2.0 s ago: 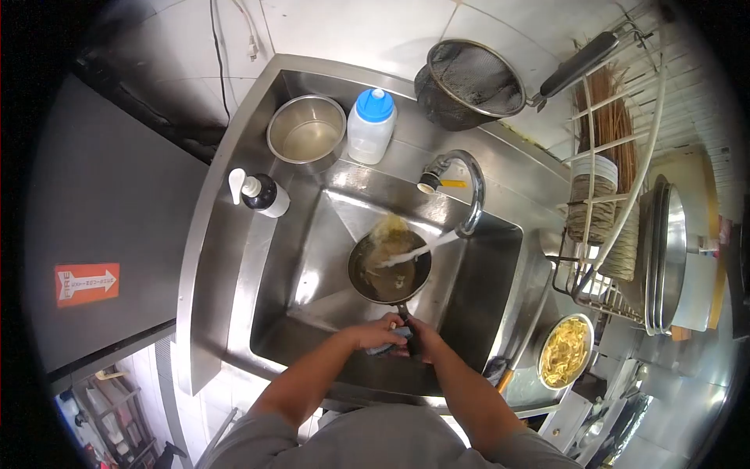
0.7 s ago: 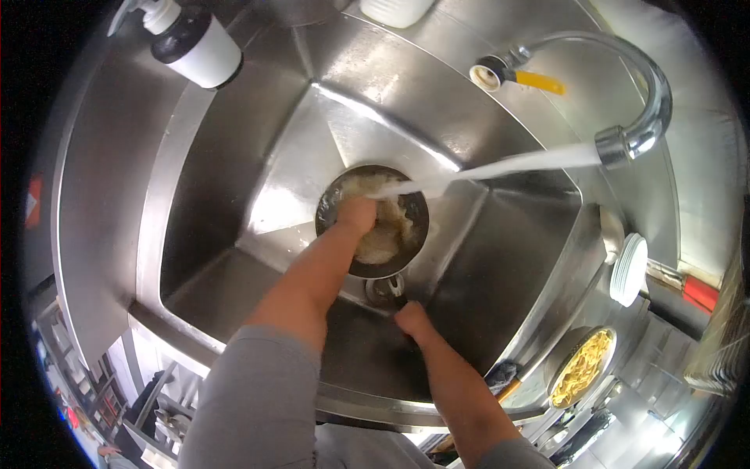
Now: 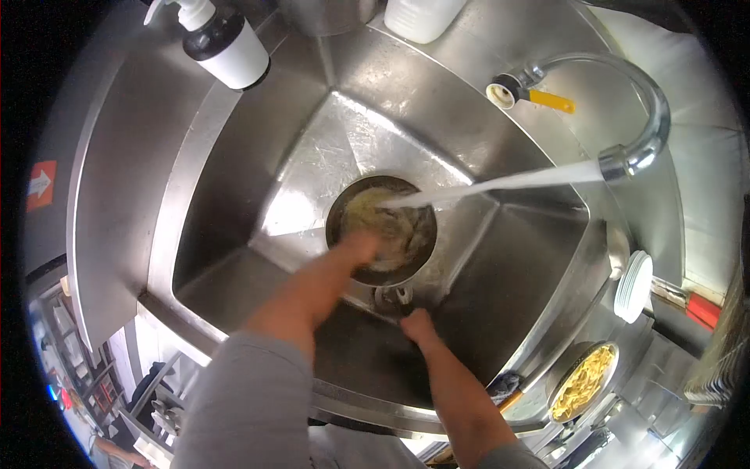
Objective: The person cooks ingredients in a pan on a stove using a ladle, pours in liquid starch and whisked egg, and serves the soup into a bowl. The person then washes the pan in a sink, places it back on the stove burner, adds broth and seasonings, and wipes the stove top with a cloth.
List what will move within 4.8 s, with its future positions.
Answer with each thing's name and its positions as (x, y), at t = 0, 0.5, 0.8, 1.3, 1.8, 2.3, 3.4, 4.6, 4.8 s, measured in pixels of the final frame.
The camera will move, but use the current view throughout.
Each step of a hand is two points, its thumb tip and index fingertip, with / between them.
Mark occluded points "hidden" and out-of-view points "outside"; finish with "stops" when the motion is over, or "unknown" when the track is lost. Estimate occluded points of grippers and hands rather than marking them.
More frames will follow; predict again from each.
black-handled frying pan: (381, 231) (379, 230) (375, 232) (371, 231) (367, 226) (368, 228) (435, 243) (459, 248) (508, 270)
blue sponge: hidden hidden hidden hidden hidden hidden (106, 362) (89, 418) (89, 418)
left hand: (375, 240)/(377, 236) (381, 220)/(382, 214) (376, 247)/(379, 243) (372, 216)/(371, 216) (339, 211)/(339, 206) (347, 223)/(349, 220) (155, 304)/(146, 286) (510, 242)/(529, 176) (446, 306)/(478, 258)
right hand: (401, 318)/(407, 320) (398, 317)/(407, 318) (398, 318)/(406, 320) (395, 318)/(403, 319) (389, 315)/(397, 318) (391, 316)/(400, 317) (416, 382)/(426, 385) (411, 422)/(419, 421) (446, 426)/(456, 426)

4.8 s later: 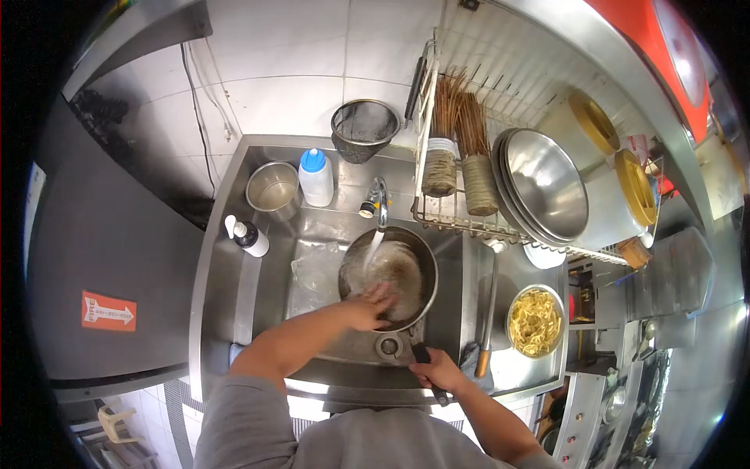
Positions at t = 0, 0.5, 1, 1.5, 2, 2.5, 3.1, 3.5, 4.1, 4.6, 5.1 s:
black-handled frying pan: (388, 279) (438, 313) (536, 401) outside outside (603, 452) (606, 448) (606, 456) outside outside outside
long steel ladle with wooden grip: (492, 305) (492, 305) (495, 310) (483, 313) (537, 438) (600, 453) outside outside outside outside outside
yellow faucet lever: (377, 205) (387, 205) (422, 253) hidden hidden hidden hidden hidden hidden hidden hidden
left hand: (391, 316)/(397, 288) (382, 231)/(381, 205) (487, 360)/(479, 336) (485, 345)/(470, 339) (515, 460)/(507, 455) (583, 464)/(581, 462) (589, 468)/(596, 458) outside outside outside outside
right hand: (411, 365)/(418, 364) (476, 388)/(483, 379) (491, 467)/(492, 468) outside outside (593, 466)/(589, 467) outside outside outside unknown

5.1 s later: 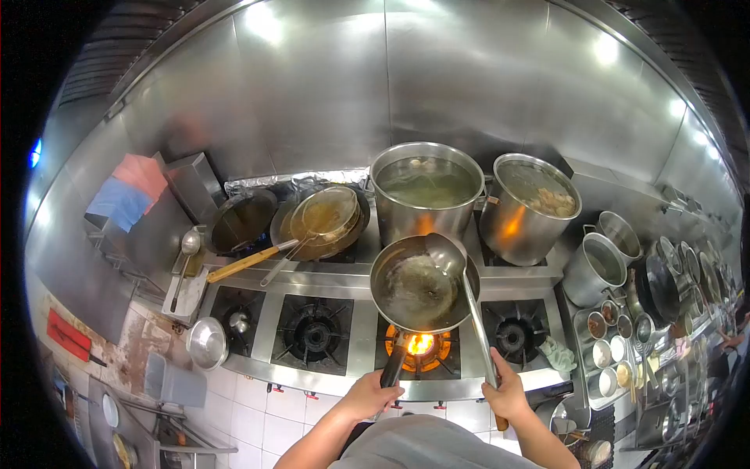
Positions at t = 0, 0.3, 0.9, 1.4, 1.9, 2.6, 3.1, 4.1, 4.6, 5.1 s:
black-handled frying pan: (424, 284) (424, 285) (412, 300) (419, 275) (420, 322) (417, 335) stops
long steel ladle with wooden grip: (477, 322) (486, 241) (461, 206) (492, 228) (464, 364) (451, 368) (480, 356) (535, 345) (546, 364) (561, 377)
left hand: (401, 389)/(396, 389) (405, 390)/(398, 392) (398, 398)/(393, 401) (398, 382)/(392, 381) (402, 405)/(396, 406) (382, 409)/(391, 410) (427, 412)/(428, 405) (514, 405)/(510, 403) (516, 410)/(516, 408) (536, 407)/(527, 405)
right hand: (486, 383)/(494, 349) (502, 299)/(506, 258) (474, 207)/(476, 211) (520, 242)/(509, 241) (473, 403)/(476, 376) (463, 417)/(471, 416) (505, 400)/(510, 397) (634, 381)/(635, 375) (636, 372)/(634, 373) (638, 383)/(634, 383)

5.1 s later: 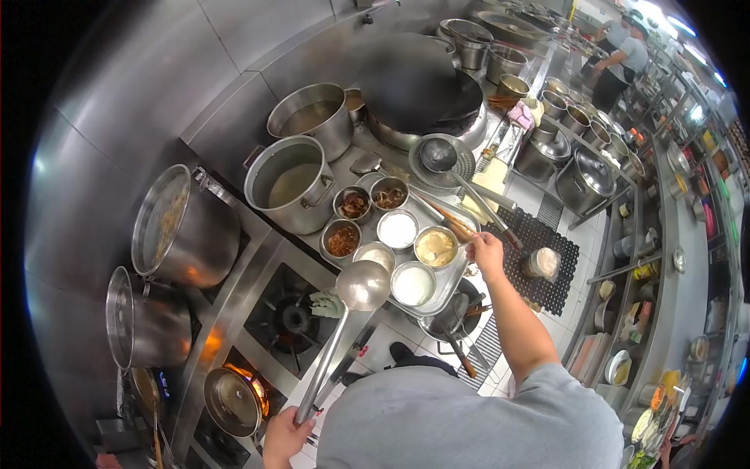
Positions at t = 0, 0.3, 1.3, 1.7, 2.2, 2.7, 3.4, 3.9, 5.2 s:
long steel ladle with wooden grip: (328, 352) (347, 348) (342, 358) (320, 363) (318, 358) (336, 332) (268, 281) (257, 388) (264, 417)
small metal spoon: (451, 247) (437, 244) (417, 230) (401, 230) (413, 225) (405, 224) hidden hidden hidden
left hand: (312, 419)/(306, 419) (320, 410)/(311, 409) (315, 419)/(311, 420) (306, 428)/(303, 426) (303, 420)/(301, 417) (312, 396)/(308, 400) (297, 370)/(295, 359) outside outside
right hand: (474, 232)/(472, 234) (472, 222)/(468, 226) (437, 210)/(437, 212) (406, 212)/(410, 214) (432, 202)/(430, 206) (433, 201)/(430, 206) (292, 358)/(288, 337) (280, 414)/(272, 407) (348, 310)/(334, 303)

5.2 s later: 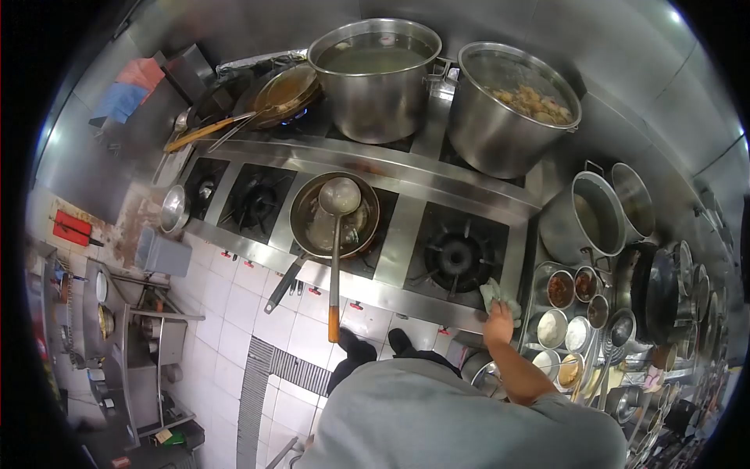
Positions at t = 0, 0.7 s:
light green cloth: (499, 300) (397, 225)
left hand: (321, 428)/(318, 423) (301, 429)/(299, 423)
right hand: (491, 313)/(493, 297) (403, 243)/(402, 227)

